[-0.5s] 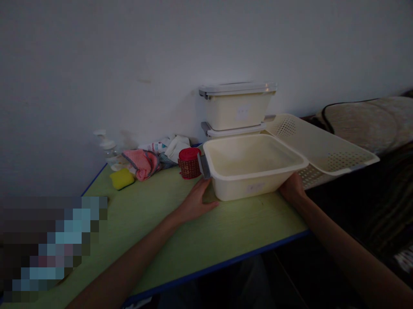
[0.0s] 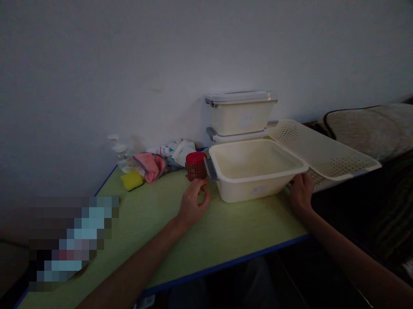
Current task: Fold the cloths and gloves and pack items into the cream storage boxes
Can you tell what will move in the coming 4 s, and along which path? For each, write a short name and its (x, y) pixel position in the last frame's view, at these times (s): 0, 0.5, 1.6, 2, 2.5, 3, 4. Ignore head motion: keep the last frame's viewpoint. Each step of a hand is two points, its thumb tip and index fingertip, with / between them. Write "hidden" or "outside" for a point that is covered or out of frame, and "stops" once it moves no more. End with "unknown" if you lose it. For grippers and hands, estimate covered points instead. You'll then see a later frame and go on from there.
pink cloth with grey trim: (150, 166) (150, 166) (150, 166) (150, 166) (155, 165) (157, 159) (175, 194)
left hand: (205, 190)/(209, 183) (171, 175)/(171, 169) (173, 169)/(175, 155) (175, 173)/(178, 163) (154, 164)/(147, 153) (151, 150)/(149, 149) (162, 190)/(163, 188)
right hand: (295, 171)/(287, 173) (298, 185)/(296, 190) (181, 194)/(178, 196) (181, 195)/(179, 196) (181, 194)/(179, 197) (185, 187)/(179, 184) (178, 184)/(180, 182)

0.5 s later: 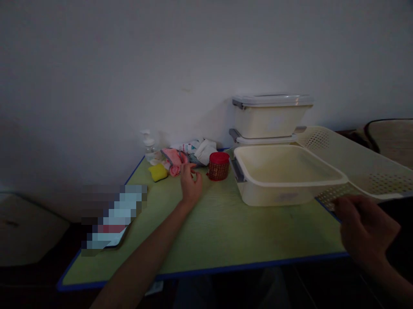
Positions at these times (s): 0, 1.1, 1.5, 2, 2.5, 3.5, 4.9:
pink cloth with grey trim: (174, 160) (174, 160) (174, 160) (179, 161) (182, 156) (199, 191) (190, 198)
left hand: (196, 173)/(197, 167) (196, 167)/(199, 154) (197, 171)/(200, 162) (179, 161)/(174, 149) (179, 147)/(177, 146) (189, 186)/(189, 184) (170, 176)/(174, 193)
right hand: (336, 199)/(332, 204) (203, 192)/(200, 193) (203, 192)/(201, 194) (203, 192)/(201, 194) (207, 186)/(202, 182) (205, 182)/(204, 180) (217, 193)/(211, 192)

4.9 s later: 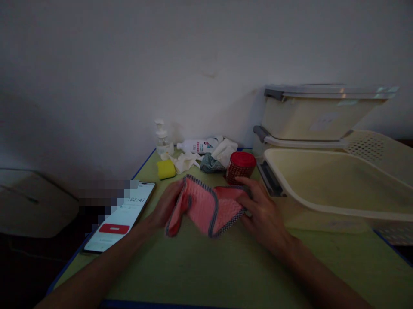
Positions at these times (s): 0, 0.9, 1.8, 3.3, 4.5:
pink cloth with grey trim: (206, 207) (204, 237) (217, 238) (213, 244) (216, 240)
left hand: (186, 180)/(189, 200) (198, 211)/(201, 206) (191, 187)/(200, 184) (184, 185)/(187, 177) (213, 216)/(211, 191)
right hand: (242, 206)/(233, 202) (235, 260)/(238, 253) (246, 196)/(234, 182) (220, 225)/(225, 199) (223, 213)/(222, 192)

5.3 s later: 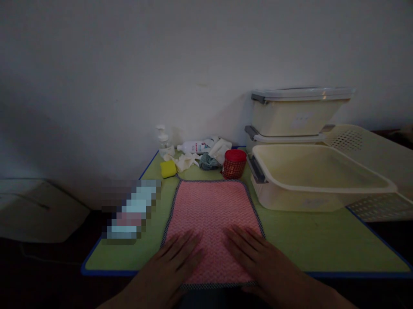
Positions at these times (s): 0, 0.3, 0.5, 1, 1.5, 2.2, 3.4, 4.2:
pink cloth with grey trim: (213, 227) (214, 232) (215, 239) (213, 218) (211, 216) (211, 216) (212, 211) (210, 213)
left hand: (177, 281)/(205, 252) (167, 276)/(202, 261) (166, 293)/(202, 282) (185, 200)/(185, 203) (181, 197)/(185, 201) (179, 193)/(185, 191) (212, 211)/(220, 201) (201, 215)/(200, 193)
right hand: (247, 281)/(224, 242) (257, 277)/(225, 252) (267, 282)/(236, 272) (241, 199)/(239, 203) (244, 199)/(235, 198) (244, 200)/(236, 199) (227, 210)/(212, 191) (217, 218)/(219, 196)

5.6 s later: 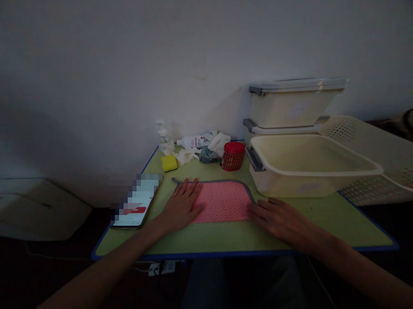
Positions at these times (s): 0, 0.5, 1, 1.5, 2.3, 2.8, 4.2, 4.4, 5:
pink cloth with grey trim: (214, 201) (215, 200) (215, 192) (219, 194) (214, 192) (214, 193) (221, 197) (222, 197) (215, 197)
left hand: (205, 204)/(201, 185) (203, 203)/(200, 185) (211, 197)/(200, 182) (216, 199)/(211, 180) (203, 216)/(206, 189) (206, 225)/(206, 186) (224, 195)/(231, 186) (230, 205)/(234, 188) (233, 214)/(234, 187)
right hand: (260, 211)/(249, 214) (256, 206)/(244, 199) (229, 194)/(229, 177) (230, 199)/(224, 184) (210, 212)/(201, 211) (211, 217)/(202, 216) (234, 179)/(229, 178) (235, 178)/(230, 178) (217, 195)/(213, 177)

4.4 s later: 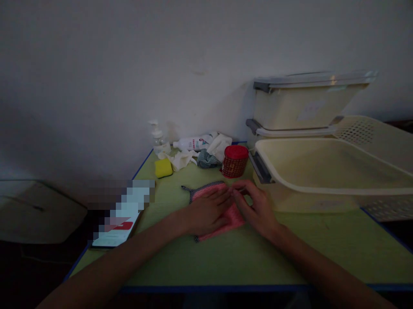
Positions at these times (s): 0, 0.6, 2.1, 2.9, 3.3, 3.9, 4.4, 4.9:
pink cloth with grey trim: (221, 212) (212, 212) (217, 210) (222, 218) (223, 220) stops
left hand: (230, 221)/(236, 199) (234, 232)/(235, 198) (219, 236)/(217, 193) (217, 203)/(213, 190) (191, 199)/(190, 199) (192, 198)/(191, 197) (198, 194)/(202, 198) (204, 201)/(206, 201)
right hand: (236, 191)/(231, 190) (214, 211)/(210, 188) (216, 210)/(218, 186) (227, 197)/(215, 196) (211, 204)/(194, 206) (216, 201)/(205, 206) (220, 201)/(211, 203) (219, 200)/(212, 203)

